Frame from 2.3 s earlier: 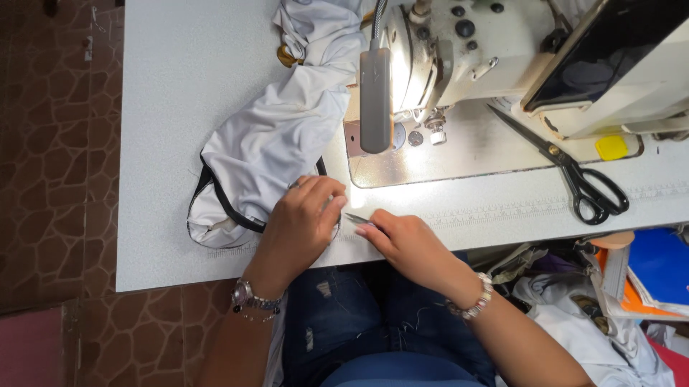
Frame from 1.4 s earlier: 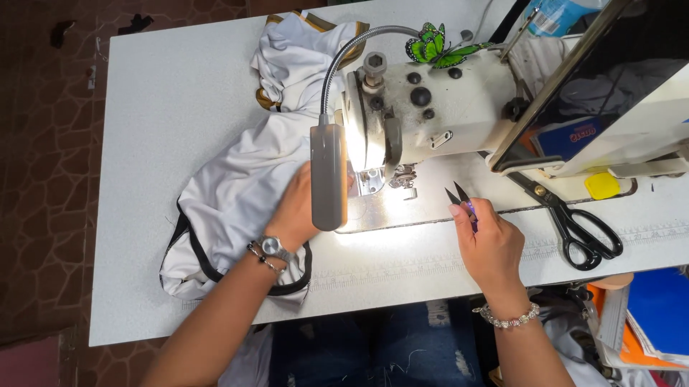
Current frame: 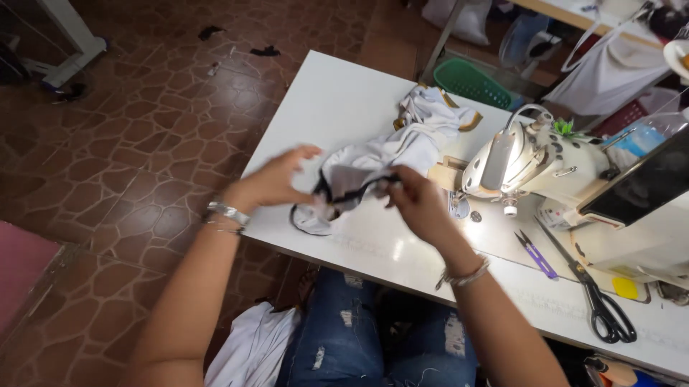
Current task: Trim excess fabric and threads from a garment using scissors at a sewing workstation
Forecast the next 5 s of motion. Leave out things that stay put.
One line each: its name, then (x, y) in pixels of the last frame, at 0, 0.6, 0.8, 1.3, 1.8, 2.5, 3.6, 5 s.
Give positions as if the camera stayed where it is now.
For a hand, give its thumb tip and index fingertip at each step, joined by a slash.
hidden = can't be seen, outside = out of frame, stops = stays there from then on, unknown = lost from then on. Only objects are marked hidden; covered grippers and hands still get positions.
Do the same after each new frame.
white jersey with black and yellow print: (377, 161) (325, 54) (325, 104) (355, 206) (367, 202) (368, 196) (385, 195) (360, 200)
large black tailor's scissors: (587, 285) (587, 285) (587, 285) (587, 285) (587, 285) (586, 283) (520, 347) (482, 342)
left hand: (317, 205)/(320, 155) outside outside (425, 210)/(431, 172) (440, 257)/(450, 235) (449, 292)/(455, 277) (457, 260)/(447, 262) (445, 270)/(457, 245)
right hand: (389, 187)/(383, 177) (460, 6)/outside (478, 18)/(495, 35) (466, 283)/(460, 302) (480, 281)/(487, 265) (606, 329)/(609, 308) outside/(557, 386) (495, 374)/outside

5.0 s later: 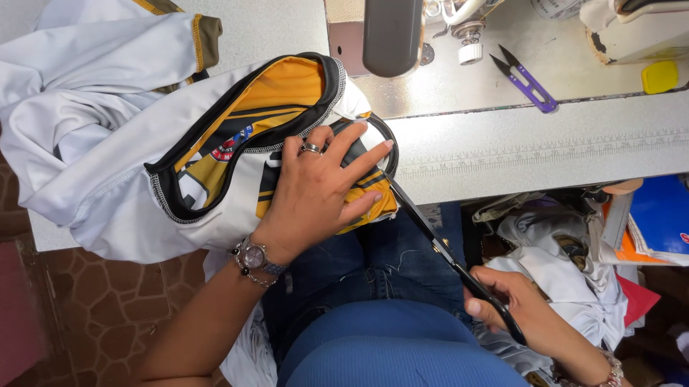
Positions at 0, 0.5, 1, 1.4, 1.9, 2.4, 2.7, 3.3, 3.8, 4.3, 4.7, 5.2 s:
white jersey with black and yellow print: (194, 145) (190, 148) (189, 142) (192, 141) (193, 143) (191, 140) (188, 141) (184, 151) (185, 150) (192, 156) (182, 160) (187, 160)
large black tailor's scissors: (447, 254) (439, 251) (440, 256) (437, 257) (438, 260) (427, 249) (425, 251) (415, 252) (416, 248) (409, 238) (397, 217) (398, 213)
left hand: (378, 191)/(387, 148) (380, 194)/(394, 139) (376, 200)/(360, 133) (374, 197)/(353, 129) (376, 200)/(356, 129) (368, 165)/(363, 117) (371, 168)/(359, 103) (369, 180)/(341, 104) (368, 182)/(339, 105) (376, 192)/(335, 114) (380, 203)/(341, 124) (382, 208)/(347, 130)
right hand: (461, 301)/(479, 312) (443, 295)/(463, 301) (444, 301)/(472, 313) (439, 303)/(468, 318) (449, 303)/(467, 324) (432, 289)/(455, 315) (444, 293)/(444, 318) (426, 300)/(438, 320) (420, 292)/(446, 317) (412, 280)/(439, 303) (405, 263)/(422, 289) (400, 258)/(419, 282)

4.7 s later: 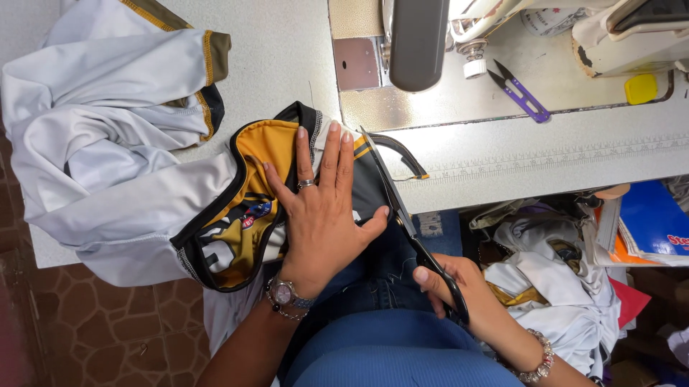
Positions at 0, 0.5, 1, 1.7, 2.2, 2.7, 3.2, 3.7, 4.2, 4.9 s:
white jersey with black and yellow print: (194, 172) (200, 172) (177, 182) (194, 141) (178, 156) (182, 151) (183, 146) outside outside hidden
large black tailor's scissors: (406, 224) (404, 220) (453, 220) (382, 243) (373, 240) (375, 238) (560, 149) (585, 95) stops
left hand: (387, 211)/(349, 134) (389, 216)/(355, 140) (291, 258)/(290, 217) (246, 221)/(235, 210) (223, 216)/(219, 224) (225, 216)/(220, 223) (275, 233)/(273, 201) outside outside (349, 281)/(354, 258)
right hand: (414, 269)/(431, 294) (408, 264)/(427, 288) (468, 267)/(465, 295) (400, 288)/(436, 295) (387, 283)/(421, 287) (390, 284)/(426, 284) (543, 201)/(575, 228) (522, 158)/(520, 125) (406, 261)/(395, 258) (541, 300)/(537, 296)

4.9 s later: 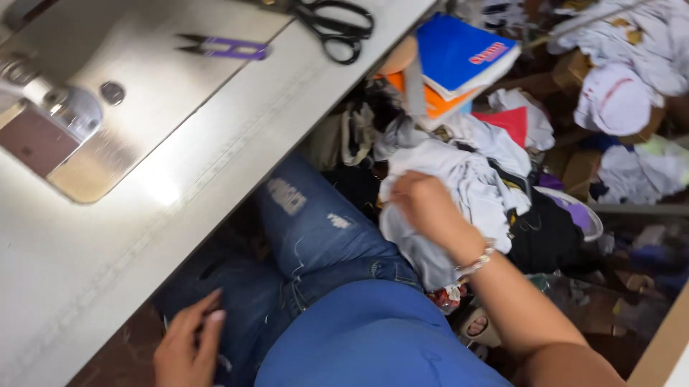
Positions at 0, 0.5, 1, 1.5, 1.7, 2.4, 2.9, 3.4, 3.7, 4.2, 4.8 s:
white jersey with gold patterned hem: (441, 204) (195, 337) outside outside outside outside outside outside outside outside outside
left hand: (223, 316)/(219, 292) (198, 206)/(127, 145) outside outside outside outside outside outside outside outside outside
right hand: (390, 201)/(386, 200) (345, 319)/(286, 239) (145, 232)/(128, 220) (124, 178)/(108, 170) (135, 198)/(111, 181) (107, 282)/(96, 267) (134, 195)/(121, 184) (155, 223)/(153, 205) (150, 287)/(150, 282) (138, 275)/(100, 221) (66, 363)/(67, 333)

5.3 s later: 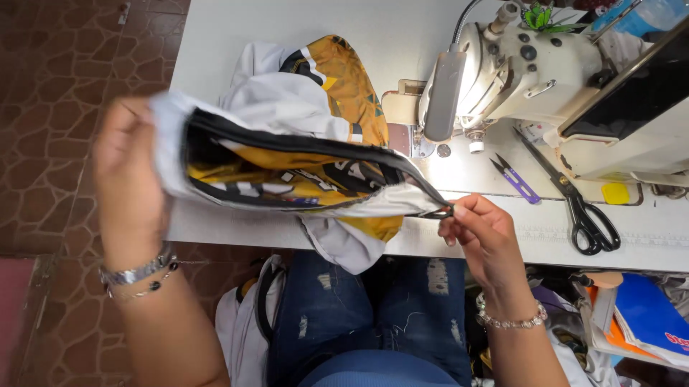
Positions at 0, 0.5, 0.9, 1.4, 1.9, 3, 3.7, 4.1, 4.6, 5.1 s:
white jersey with gold patterned hem: (301, 161) (296, 160) (298, 151) (308, 161) (293, 150) (271, 162) (296, 167) (302, 158) stops
left hand: (153, 125)/(163, 114) (372, 175)/(371, 170) (359, 156)/(362, 154) (345, 177)/(359, 163) (352, 176)/(346, 175) unknown
right hand: (451, 209)/(447, 216) (384, 209)/(397, 234) (387, 206)/(393, 212) (416, 240)/(416, 219) (377, 216)/(371, 218) (307, 215)/(304, 203) (423, 201)/(415, 187) (416, 195)/(416, 189) (417, 194)/(415, 180) (419, 197)/(414, 177)

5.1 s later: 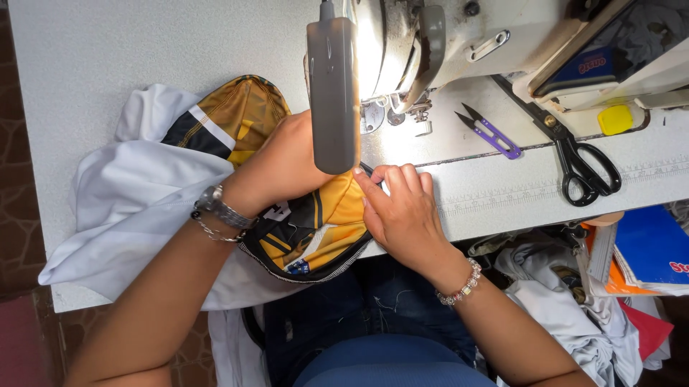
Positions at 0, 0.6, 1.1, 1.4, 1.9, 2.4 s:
white jersey with gold patterned hem: (205, 193) (217, 196) (215, 198) (224, 195) (222, 148) (217, 143)
left hand: (345, 153)/(345, 143) (348, 133)/(347, 122) (366, 164)/(360, 154) (367, 158)/(355, 134) (355, 128)/(358, 85) (363, 134)/(358, 87)
right hand: (367, 199)/(356, 175) (367, 197)/(355, 175) (369, 199)/(369, 192) (365, 204)/(365, 177) (371, 174)/(381, 164) (372, 172)/(371, 147)

